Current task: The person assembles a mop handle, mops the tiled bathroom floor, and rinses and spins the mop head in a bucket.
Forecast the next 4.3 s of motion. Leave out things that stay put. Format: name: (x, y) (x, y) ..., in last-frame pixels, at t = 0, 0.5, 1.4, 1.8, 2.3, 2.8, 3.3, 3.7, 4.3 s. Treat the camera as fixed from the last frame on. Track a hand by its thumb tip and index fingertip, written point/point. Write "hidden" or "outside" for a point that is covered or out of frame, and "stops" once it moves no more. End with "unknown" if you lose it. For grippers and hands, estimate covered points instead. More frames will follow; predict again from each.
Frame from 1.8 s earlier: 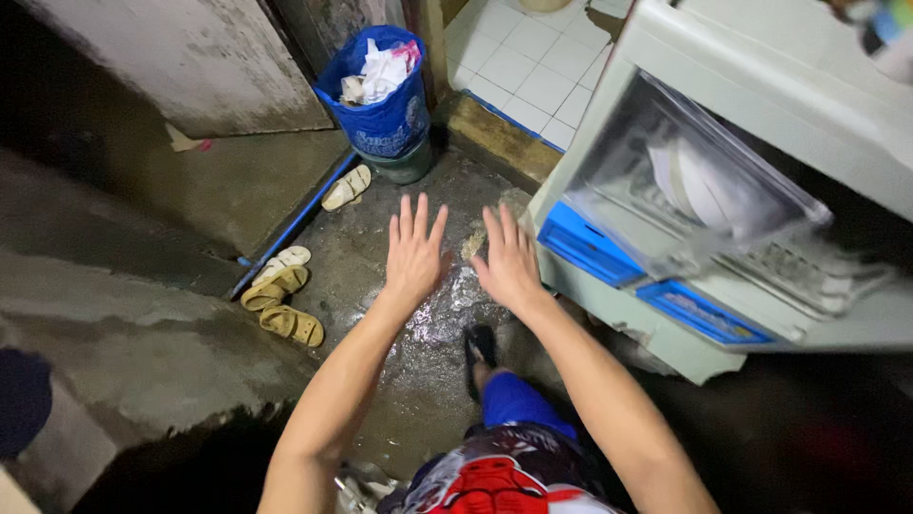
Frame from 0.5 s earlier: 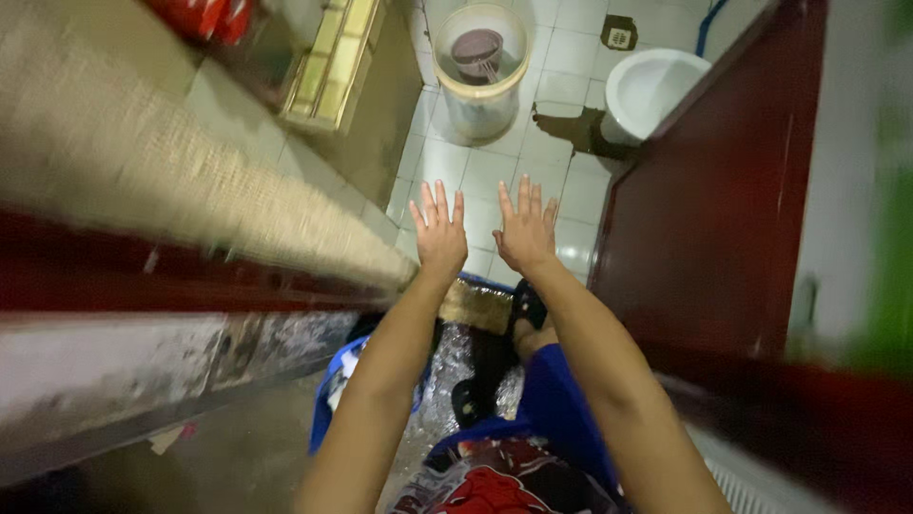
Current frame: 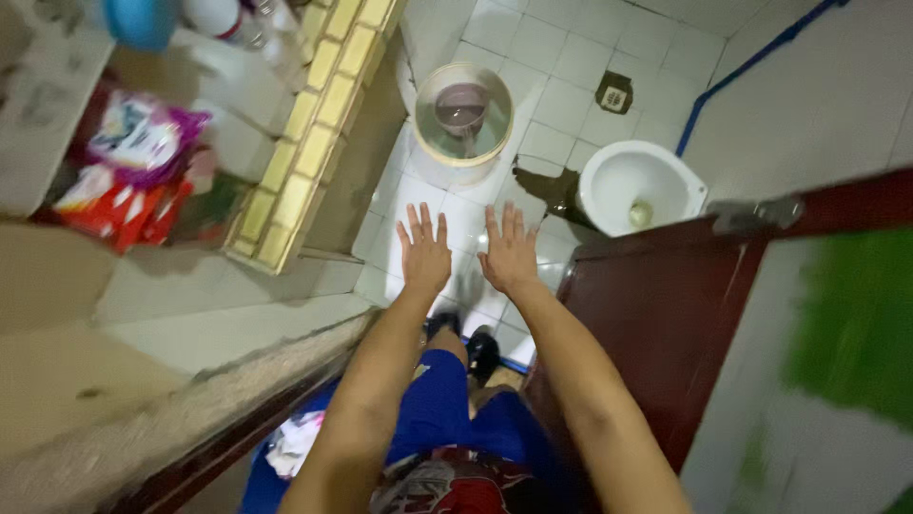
pink water dipper: (461, 109) (461, 109) (472, 131) (498, 67) outside (453, 95) (474, 120) (487, 86) (525, 33)
left hand: (449, 250)/(439, 212) (480, 167)/(459, 143) (468, 150)/(469, 168) (498, 112)/(493, 127) (495, 27)/(485, 7) (457, 134)/(448, 136) (463, 140)/(466, 157) (478, 129)/(473, 142) (490, 81)/(501, 97)
right hand: (480, 257)/(491, 207) (508, 167)/(506, 128) (520, 147)/(530, 120) (550, 104)/(562, 79) (549, 49)/(561, 9) (553, 94)/(559, 58) (547, 155)/(553, 124) (549, 153)/(564, 122) (565, 131)/(599, 102)

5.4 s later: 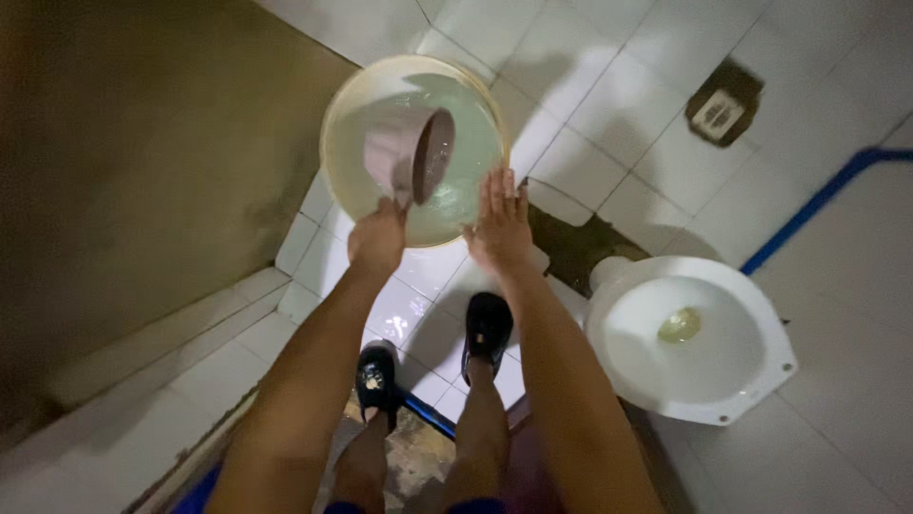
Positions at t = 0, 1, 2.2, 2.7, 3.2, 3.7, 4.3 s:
cream plastic bucket: (415, 151) (415, 151) (415, 151) (415, 151) (418, 152) (414, 277) (412, 303)
pink water dipper: (411, 156) (375, 204) (334, 407) (475, 332) (417, 286) (360, 439) (360, 439)
left hand: (399, 214)/(387, 219) (326, 275)/(312, 289) (355, 350)/(385, 342) (408, 216)/(418, 237) (409, 214)/(412, 222) (399, 337)/(403, 337) (388, 351)/(390, 348)
right hand: (463, 222)/(487, 172) (419, 294)/(437, 256) (391, 445)/(390, 428) (497, 376)/(535, 378) (450, 315)/(475, 284) (431, 358)/(472, 340) (411, 363)/(432, 350)

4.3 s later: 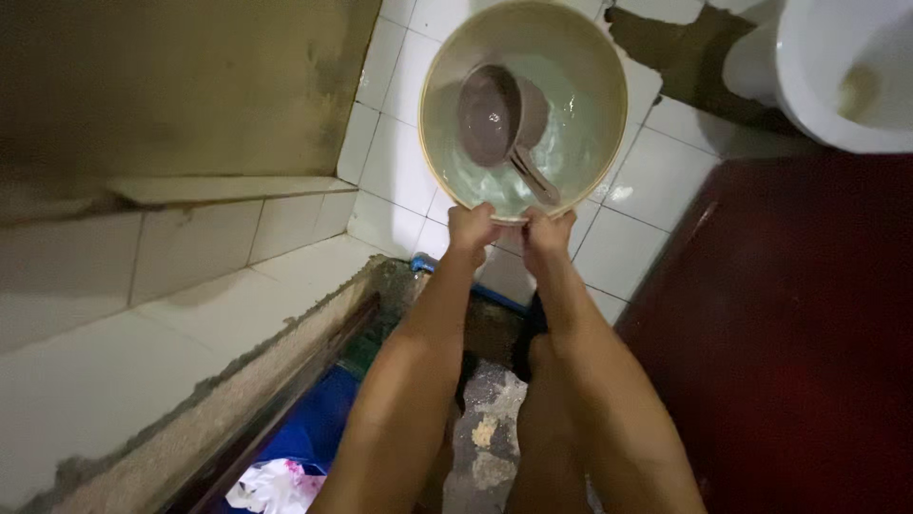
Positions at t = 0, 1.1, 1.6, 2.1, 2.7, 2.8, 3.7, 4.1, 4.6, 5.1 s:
cream plastic bucket: (524, 111) (439, 382) (410, 498) outside outside outside stops
left hand: (493, 209)/(491, 213) (427, 422)/(428, 416) outside outside outside outside outside outside outside outside
right hand: (528, 208)/(546, 196) (453, 454)/(473, 427) (473, 502)/(465, 506) outside outside outside outside outside outside outside

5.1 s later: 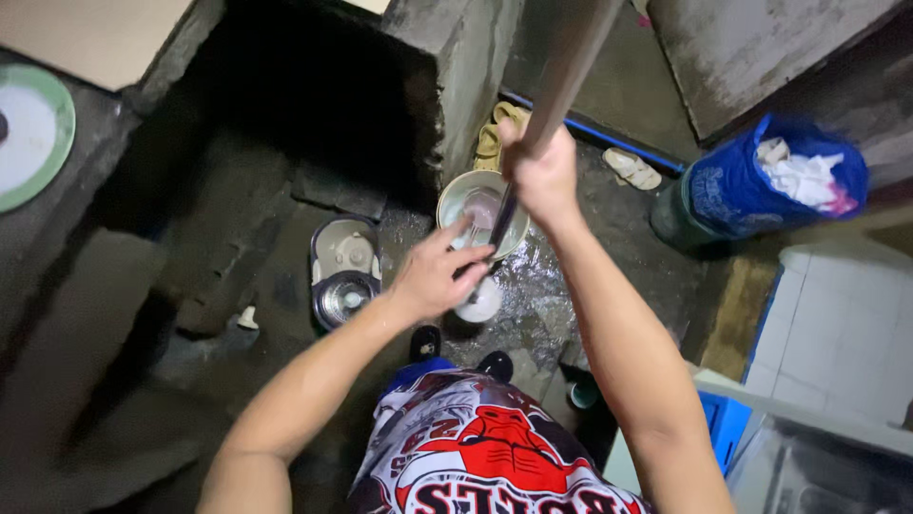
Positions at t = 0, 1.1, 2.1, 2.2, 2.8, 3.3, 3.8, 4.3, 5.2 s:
spin mop with round green-fringed head: (508, 211) outside outside outside outside outside outside outside outside
left hand: (481, 272)/(488, 253) (791, 165)/(799, 138) outside outside outside outside outside outside outside
right hand: (505, 120)/(527, 145) (746, 227)/(759, 213) outside outside outside outside outside outside outside

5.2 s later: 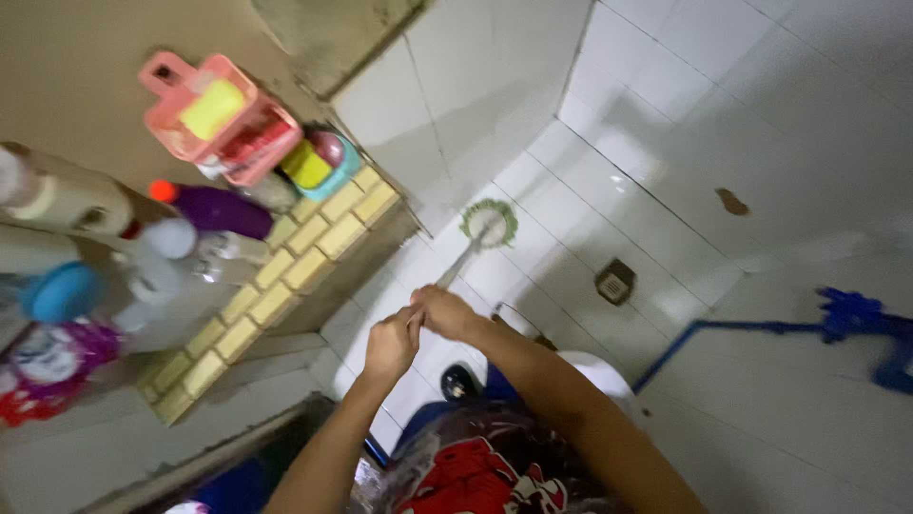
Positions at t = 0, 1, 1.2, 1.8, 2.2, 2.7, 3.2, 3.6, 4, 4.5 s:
spin mop with round green-fringed head: (458, 266) (517, 177) (460, 211) (486, 200) (480, 194) (519, 198) (453, 260) (551, 182) (569, 174) (561, 190)
left hand: (418, 315)/(418, 310) (474, 250)/(473, 250) (420, 276)/(419, 282) (466, 244)/(466, 248) (453, 210)/(454, 230) (494, 264)/(494, 257) (415, 333)/(397, 316) (536, 232)/(532, 234) (541, 227)/(532, 242) (531, 256)/(513, 260)
right hand: (423, 321)/(416, 306) (486, 249)/(476, 248) (430, 290)/(412, 276) (466, 260)/(460, 248) (452, 231)/(455, 230) (491, 261)/(482, 249) (410, 336)/(401, 325) (518, 236)/(520, 238) (532, 232)/(512, 233) (535, 254)/(523, 256)

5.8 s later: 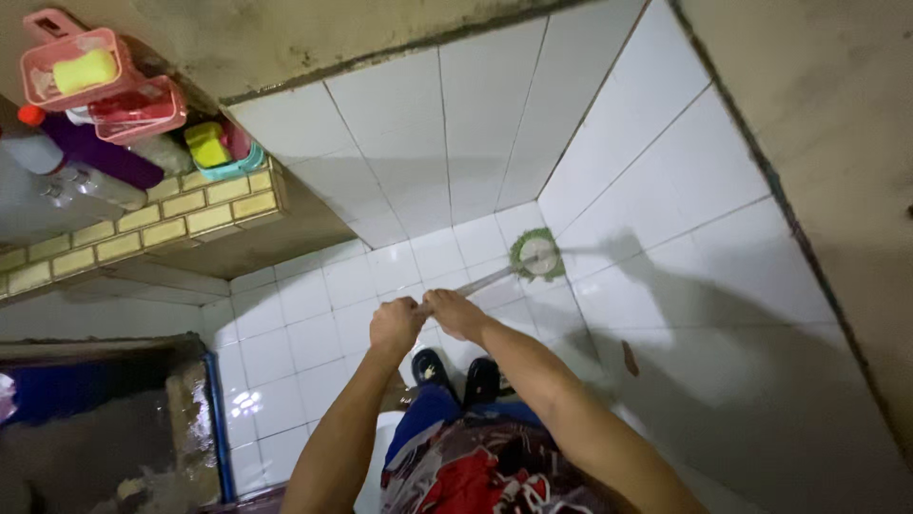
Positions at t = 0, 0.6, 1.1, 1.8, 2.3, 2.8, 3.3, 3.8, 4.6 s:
spin mop with round green-fringed head: (484, 281) (412, 308) (459, 297) (397, 303) (408, 286) (227, 306) (191, 307) (373, 259) (309, 270)
left hand: (431, 306)/(417, 309) (329, 330)/(309, 326) (392, 339)/(374, 334) (339, 343)/(312, 352) (357, 309)/(349, 304) (284, 274)/(257, 259) (206, 295)/(192, 299) (356, 261)/(347, 271) (331, 268)/(322, 279)
right hand: (438, 314)/(421, 308) (351, 334)/(332, 319) (411, 340)/(392, 326) (343, 336)/(341, 334) (380, 317)/(365, 304) (290, 275)/(263, 279) (234, 319)/(237, 309) (347, 285)/(343, 273) (318, 308)/(321, 296)

